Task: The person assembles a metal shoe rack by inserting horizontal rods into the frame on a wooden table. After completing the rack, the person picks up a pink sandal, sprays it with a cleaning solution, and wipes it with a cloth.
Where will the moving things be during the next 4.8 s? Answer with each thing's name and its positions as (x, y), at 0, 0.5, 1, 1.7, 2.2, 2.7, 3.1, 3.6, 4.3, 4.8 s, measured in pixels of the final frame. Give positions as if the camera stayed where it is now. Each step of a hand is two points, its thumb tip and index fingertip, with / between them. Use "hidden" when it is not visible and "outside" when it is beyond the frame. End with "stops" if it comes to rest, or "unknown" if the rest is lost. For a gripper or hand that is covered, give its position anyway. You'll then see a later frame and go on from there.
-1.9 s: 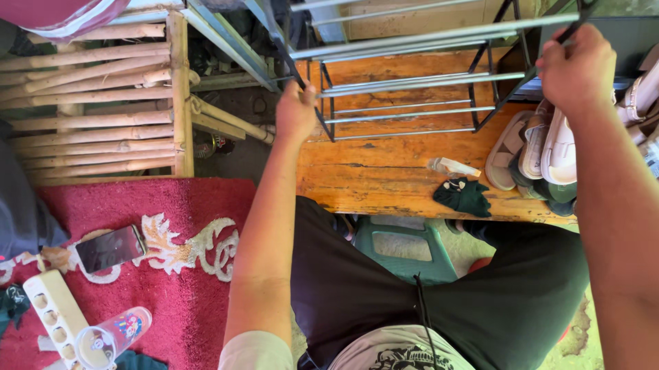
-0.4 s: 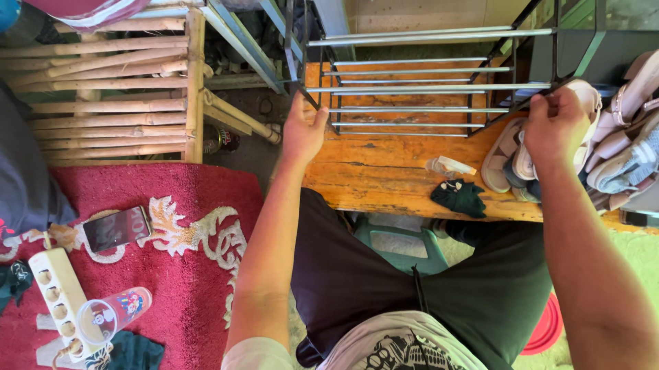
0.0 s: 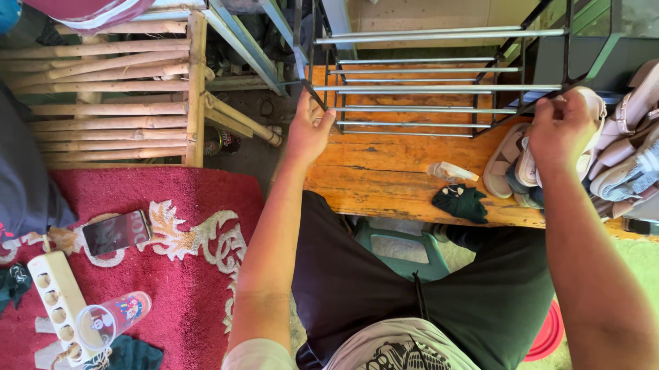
black metal shoe rack with silver rods: (430, 74) (426, 74) (427, 75) (426, 73) (421, 65) stops
pale pink cross-strap sandal: (581, 127) (581, 127) (581, 127) (581, 127) (581, 127) (581, 127) (574, 121) (576, 130) (523, 169) (452, 198)
spray bottle with white trigger head: (452, 172) (443, 169) (425, 172) stops
left hand: (333, 112)/(312, 82) (323, 114)/(286, 81) (322, 114)/(293, 81) (309, 82)/(300, 69) (305, 78)/(299, 66) (311, 94)/(294, 76) (333, 153)/(317, 136) (373, 186)/(361, 167) (426, 184)/(407, 156) (411, 184)/(390, 164)
right hand: (544, 103)/(555, 100) (456, 174)/(459, 161) (438, 176)/(435, 167) (485, 129)/(502, 121) (535, 88)/(534, 86) (521, 112)/(540, 97) (533, 145)/(558, 132) (551, 151)/(571, 132) (535, 176)/(537, 172) (473, 199)/(464, 189)

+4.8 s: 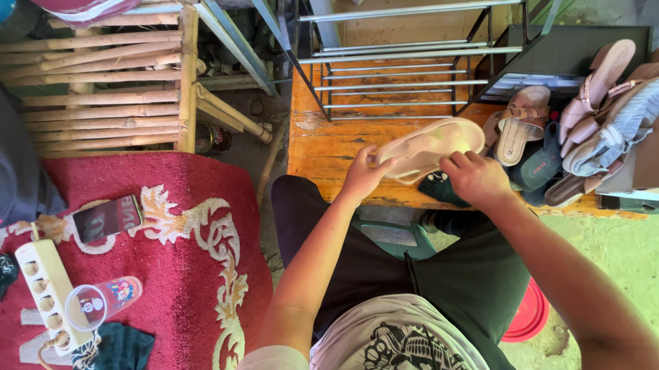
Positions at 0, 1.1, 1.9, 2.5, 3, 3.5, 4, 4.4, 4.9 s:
pale pink cross-strap sandal: (428, 150) (360, 135) (357, 155) (390, 143) (391, 149) (373, 122) (381, 123) (392, 125) (388, 124)
spray bottle with white trigger head: (411, 154) (411, 154) (411, 154) (428, 167) (435, 171) (415, 208) (427, 203) (423, 201) (417, 206)
left hand: (396, 162)/(377, 146) (345, 171)/(344, 158) (344, 190)/(346, 166) (379, 184)/(387, 170) (379, 184)/(379, 161) (371, 170)/(361, 140) (370, 174)/(364, 140) (375, 174)/(371, 142) (373, 177)/(372, 141)
right hand: (453, 172)/(444, 163) (404, 174)/(428, 161) (412, 160)/(419, 159) (444, 161)/(437, 159) (424, 171)/(438, 149) (400, 216)/(408, 203) (408, 212)/(413, 200) (404, 209)/(410, 199) (401, 215)/(404, 201)

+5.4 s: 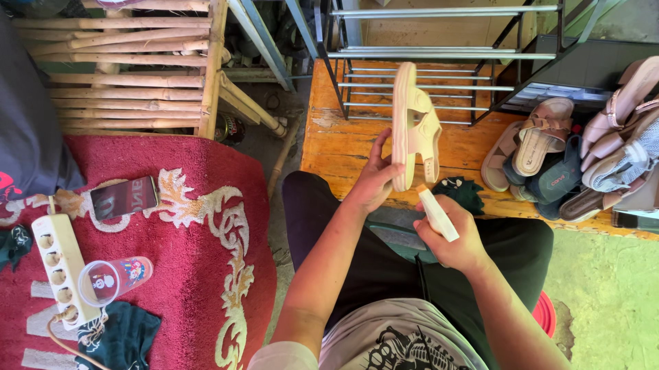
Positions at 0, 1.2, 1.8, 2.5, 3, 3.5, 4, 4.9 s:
pale pink cross-strap sandal: (414, 125) (393, 120) (398, 133) (372, 145) (380, 131) (370, 141) (369, 148) (371, 153)
spray bottle with white trigger head: (438, 215) (451, 212) (460, 205) (452, 206) (445, 174) (445, 148) (437, 155) (442, 166)
dark green patterned cloth: (461, 194) (461, 194) (461, 194) (461, 194) (461, 194) (461, 194) (461, 194) (452, 213)
left hand: (401, 166)/(390, 131) (386, 133)/(395, 124) (379, 126)/(384, 120) (370, 158)/(396, 124) (365, 132)/(376, 124) (358, 149)/(362, 139) (357, 153)/(360, 144) (355, 159)/(360, 147)
right hand: (417, 224)/(421, 212) (429, 218)/(433, 208) (435, 211)/(439, 203) (428, 219)/(429, 208) (430, 197)/(432, 184) (435, 166)/(454, 155) (426, 188)/(441, 169) (452, 206)/(468, 205)

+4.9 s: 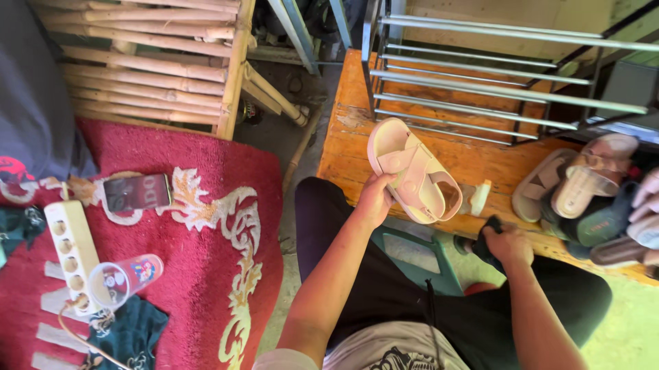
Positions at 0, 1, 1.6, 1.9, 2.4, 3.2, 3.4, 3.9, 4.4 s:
pale pink cross-strap sandal: (412, 171) (474, 177) (481, 210) (469, 227) (466, 177) (470, 179) (465, 183) (441, 164) (440, 176)
dark green patterned cloth: (489, 242) (538, 248) (582, 209) (520, 197) (493, 215) (490, 215) (544, 191) (460, 195) (470, 169)
left hand: (393, 176)/(399, 161) (424, 178)/(478, 170) (446, 185)/(489, 185) (464, 181)/(501, 180) (434, 158)/(476, 162) (439, 154)/(475, 159) (443, 162)/(481, 170) (417, 150)/(449, 155) (421, 152)/(454, 155)
right hand: (487, 229)/(503, 228) (451, 226)/(486, 186) (542, 194)/(556, 180) (470, 198)/(517, 154) (458, 215)/(460, 184) (474, 201)/(478, 173) (515, 179)/(530, 149) (453, 201)/(453, 178) (451, 190)/(449, 165)

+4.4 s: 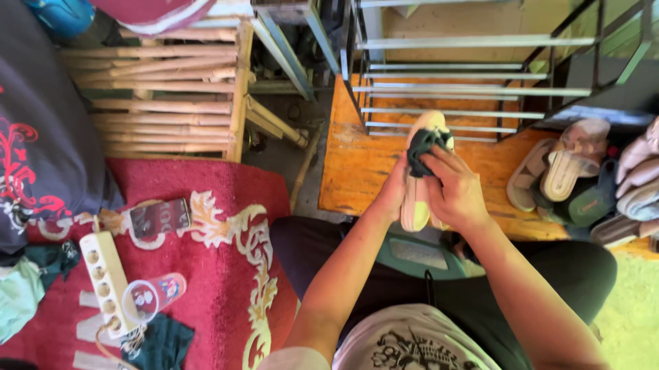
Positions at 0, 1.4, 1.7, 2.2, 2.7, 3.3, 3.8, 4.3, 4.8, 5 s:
pale pink cross-strap sandal: (422, 170) (428, 142) (442, 149) (442, 162) (438, 141) (445, 143) (446, 164) (451, 172) (455, 179) (464, 179)
dark green patterned cloth: (427, 149) (453, 188) (445, 188) (524, 183) (528, 165) (485, 152) (491, 155) (489, 124) (485, 134) (517, 134)
left hand: (402, 150)/(432, 150) (388, 132)/(423, 121) (402, 140)/(435, 129) (404, 149)/(440, 141) (428, 143)/(429, 134) (427, 139)/(442, 145) (428, 153)/(435, 151) (445, 161)/(446, 153) (453, 170)/(450, 165) (448, 167)/(447, 164)
right hand: (427, 176)/(422, 154) (450, 214)/(453, 197) (424, 211)/(443, 211) (492, 203)/(491, 189) (524, 176)/(527, 168) (468, 177)/(465, 155) (480, 174)/(473, 159) (448, 166)/(458, 154) (456, 146)/(480, 153) (496, 134)/(513, 134)

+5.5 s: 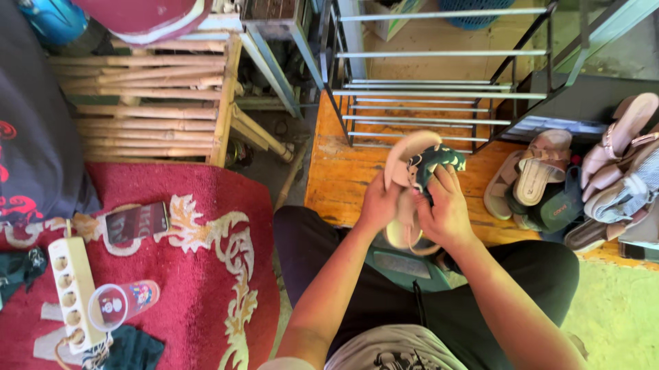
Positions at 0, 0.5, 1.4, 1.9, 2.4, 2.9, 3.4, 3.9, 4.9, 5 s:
pale pink cross-strap sandal: (412, 188) (398, 185) (404, 205) (414, 191) (401, 182) (394, 162) (389, 163) (377, 159) (402, 152) (404, 156)
dark green patterned cloth: (436, 164) (424, 172) (425, 161) (459, 162) (425, 162) (414, 163) (425, 150) (426, 200) stops
left hand: (401, 177)/(402, 171) (390, 175)/(390, 168) (406, 200)/(402, 185) (403, 192)/(396, 184) (385, 169)/(410, 164) (379, 157)/(399, 150) (370, 150)/(398, 146) (343, 146)/(370, 133) (389, 148)/(385, 142) (393, 151)/(388, 146)
right hand: (417, 189)/(416, 171) (415, 191)/(412, 180) (409, 184)/(414, 161) (469, 156)/(459, 148) (415, 185)/(417, 163) (401, 202)/(398, 180) (416, 197)/(414, 176) (455, 205)/(447, 193) (419, 228)/(418, 213) (413, 226)/(412, 206)

